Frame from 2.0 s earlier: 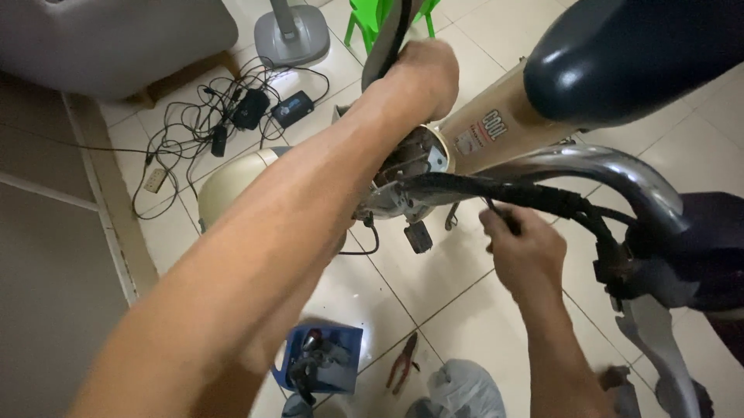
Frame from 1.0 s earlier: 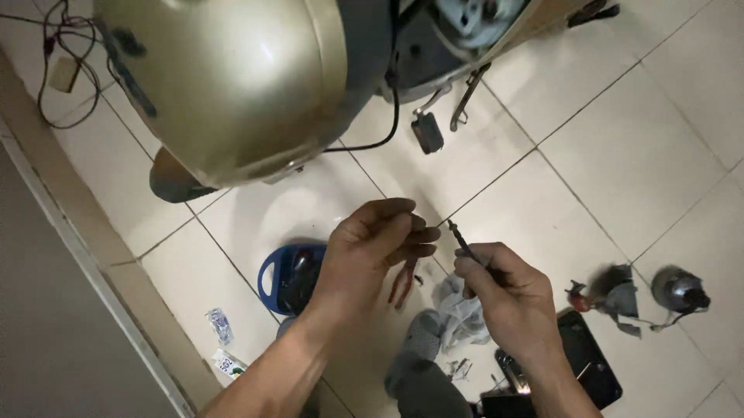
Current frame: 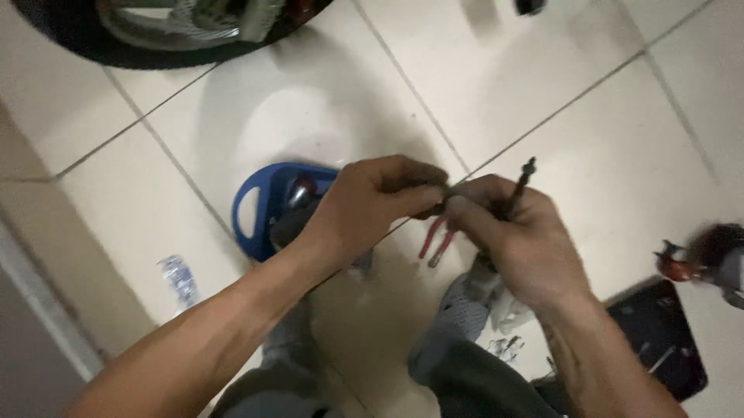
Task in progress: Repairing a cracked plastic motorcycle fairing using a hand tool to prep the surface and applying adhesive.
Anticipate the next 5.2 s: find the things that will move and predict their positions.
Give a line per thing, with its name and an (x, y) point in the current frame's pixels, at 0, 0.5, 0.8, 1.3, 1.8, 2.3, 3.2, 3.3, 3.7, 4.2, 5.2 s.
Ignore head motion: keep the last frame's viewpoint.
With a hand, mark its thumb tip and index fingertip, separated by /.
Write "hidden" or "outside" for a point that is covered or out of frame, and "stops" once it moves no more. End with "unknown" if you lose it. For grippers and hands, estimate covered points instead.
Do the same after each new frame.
gray plastic fairing with turn signal: (296, 217) (296, 217) (296, 217) (319, 229) (310, 238) (309, 271) (352, 284) (359, 290) (390, 301) (431, 265) (375, 217)
wooden-handled screwdriver: (508, 215) (501, 302) (483, 315) (427, 335) (428, 324) (443, 366) (430, 408) (429, 411) outside outside outside
small gray plastic fragment: (449, 192) (421, 248) (412, 267) (400, 294) (403, 289) (403, 319) (379, 369) (375, 370) outside outside outside
left hand: (441, 192)/(449, 186) (292, 209)/(273, 191) (306, 239)/(278, 219) (331, 232)/(318, 208) (283, 246)/(291, 217) (271, 348)/(289, 276) outside/(297, 329) outside/(308, 337) outside/(344, 413) outside/(396, 404) (380, 364)/(366, 318)
right hand: (452, 204)/(453, 221) (460, 266)/(456, 267) (428, 284)/(430, 279) (407, 301)/(407, 298) (409, 298)/(407, 294) (408, 331)/(404, 325) (389, 381)/(385, 376) (387, 384)/(384, 377) outside outside outside

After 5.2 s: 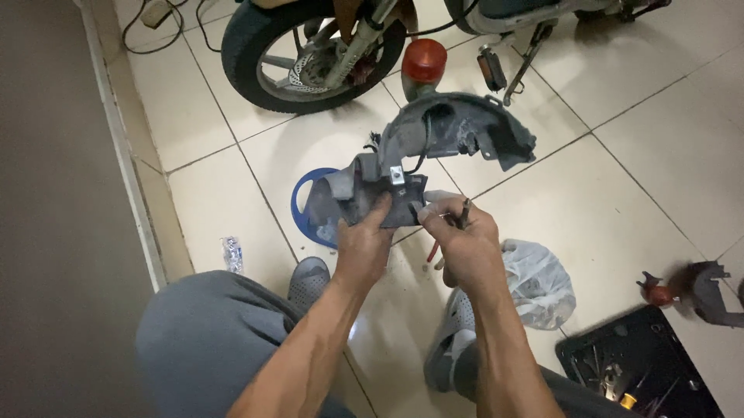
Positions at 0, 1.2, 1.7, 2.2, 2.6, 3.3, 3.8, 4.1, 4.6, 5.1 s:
gray plastic fairing with turn signal: (395, 157) (375, 144) (378, 180) (394, 201) (398, 209) (382, 223) (384, 194) (349, 131) (320, 103) (322, 102)
wooden-handled screwdriver: (457, 238) (454, 247) (444, 250) (439, 262) (426, 271) (450, 261) (467, 255) (474, 254) (460, 258) (452, 248)
small gray plastic fragment: (416, 207) (421, 203) (413, 206) (404, 216) (387, 225) (419, 218) (439, 208) (449, 206) (428, 211) (391, 206)
left hand: (395, 220)/(388, 195) (367, 161)/(368, 169) (380, 152)/(353, 162) (415, 173)/(384, 176) (421, 183)/(390, 187) (412, 184)/(377, 192) (400, 172)/(369, 166) (371, 161)/(327, 144) (378, 171)/(301, 127) (308, 163)/(301, 150)
right hand: (418, 221)/(419, 218) (423, 214)/(422, 220) (416, 215)/(414, 218) (412, 224)/(410, 225) (395, 230)/(393, 232) (424, 223)/(424, 228) (446, 213)/(444, 218) (455, 211)/(453, 218) (433, 216)/(429, 221) (397, 227)/(404, 214)

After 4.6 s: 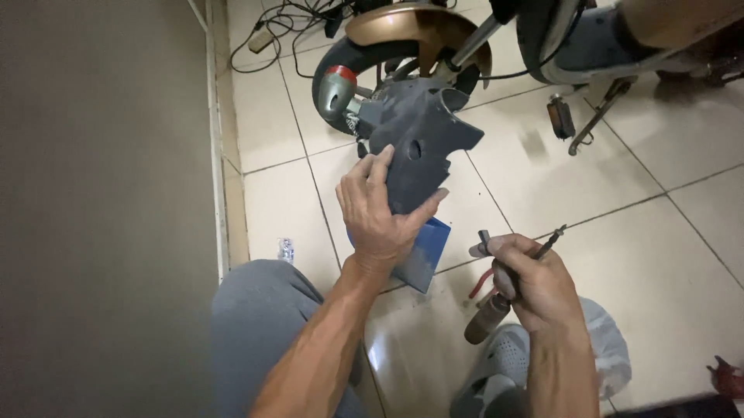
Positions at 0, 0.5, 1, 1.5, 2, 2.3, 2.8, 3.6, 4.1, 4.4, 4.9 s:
gray plastic fairing with turn signal: (407, 130) (409, 129) (440, 140) (469, 164) (484, 158) (486, 157) (483, 156) (479, 163) (483, 160) (484, 159) (489, 162)
wooden-handled screwdriver: (511, 288) (508, 272) (496, 242) (491, 239) (488, 245) (495, 244) (499, 247) (494, 254) (497, 260) (489, 270) (507, 267)
small gray plastic fragment: (485, 238) (456, 225) (446, 227) (443, 230) (449, 224) (451, 223) (453, 224) stops
left hand: (446, 194)/(387, 147) (389, 178)/(383, 166) (398, 182)/(407, 194) (416, 205)/(429, 206) (437, 212)/(444, 187) (436, 218)/(442, 193) (420, 217)/(421, 196) (395, 234)/(395, 216) (450, 236)/(450, 213) (451, 234)/(452, 213) (470, 250)/(438, 192)
right hand: (490, 244)/(484, 248) (459, 244)/(465, 235) (449, 243)/(454, 233) (450, 241)/(452, 228) (456, 234)/(458, 219) (457, 234)/(459, 219) (455, 235)/(456, 219) (454, 233)/(463, 219) (454, 231)/(464, 220) (455, 232)/(459, 225) (461, 233)/(465, 226)

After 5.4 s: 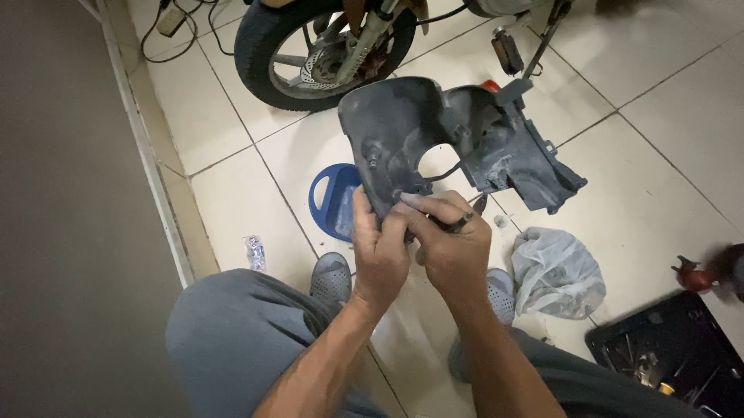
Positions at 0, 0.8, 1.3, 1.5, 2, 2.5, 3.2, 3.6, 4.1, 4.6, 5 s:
gray plastic fairing with turn signal: (439, 134) (434, 141) (440, 142) (435, 142) (433, 139) (426, 141) (384, 98) (354, 86) (359, 131) (372, 141) (363, 149)
wooden-handled screwdriver: (456, 223) (434, 227) (436, 229) (432, 227) (431, 227) (453, 231) (491, 237) (562, 254) (545, 263) (545, 240) (522, 230)
left hand: (402, 212)/(403, 192) (398, 198)/(401, 205) (399, 203)/(403, 200) (395, 203)/(397, 204) (391, 205)/(407, 215) (389, 207)/(396, 209) (355, 139)/(344, 136) (316, 119)/(313, 115) (328, 167)/(334, 164) (350, 172)/(349, 168) (342, 181)/(342, 177)
right hand: (404, 210)/(406, 198) (402, 203)/(409, 204) (405, 205)/(416, 204) (402, 205)/(407, 199) (402, 206)/(402, 199) (401, 209)/(393, 205) (432, 241)/(432, 236) (516, 256)/(501, 252) (508, 271)/(509, 275) (513, 270)/(495, 241) (491, 258)/(489, 238)

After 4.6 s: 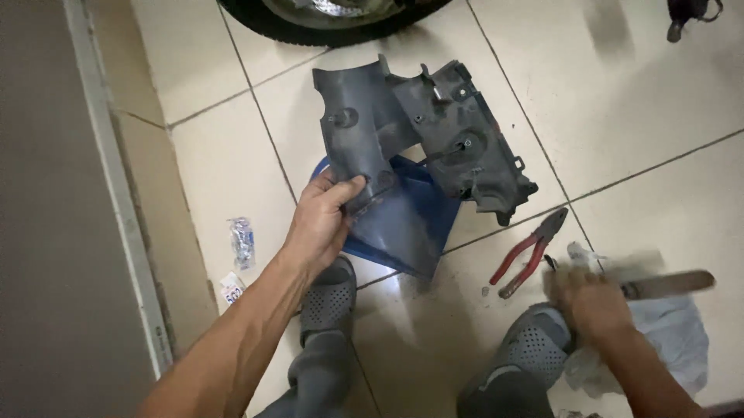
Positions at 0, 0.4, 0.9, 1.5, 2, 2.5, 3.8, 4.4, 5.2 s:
gray plastic fairing with turn signal: (407, 130) (390, 142) (347, 164) outside outside outside outside outside outside
wooden-handled screwdriver: (639, 288) (607, 265) (612, 317) outside stops
left hand: (362, 181)/(363, 170) (348, 193)/(351, 181) (276, 249)/(292, 219) outside outside outside outside outside outside
right hand: (578, 318)/(561, 273) (550, 295)/(554, 265) outside/(561, 234) unknown

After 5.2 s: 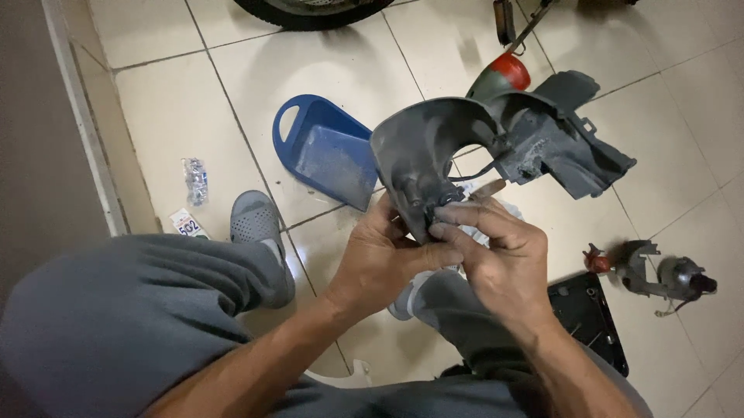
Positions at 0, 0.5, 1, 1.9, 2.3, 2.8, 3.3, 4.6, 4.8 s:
gray plastic fairing with turn signal: (479, 137) (481, 141) (484, 156) (448, 153) (427, 81) (332, 63) (318, 78) (310, 83) (307, 84)
small gray plastic fragment: (430, 217) (427, 218) hidden hidden hidden (428, 146) (414, 161) (389, 147) (389, 147)
left hand: (456, 253)/(438, 209) (456, 252)/(440, 206) (434, 229)/(434, 202) (410, 208)/(406, 211) (388, 125)/(386, 124) (304, 76)/(311, 82) (288, 84)/(288, 88) (280, 95)/(284, 99) (277, 95)/(281, 100)
right hand: (440, 228)/(440, 218) (439, 229)/(435, 218) (435, 231)/(435, 221) (411, 213)/(401, 204) (396, 124)/(391, 119) (427, 154)/(425, 149) (416, 171)/(415, 164) (333, 184)/(325, 169) (345, 156)/(346, 139)

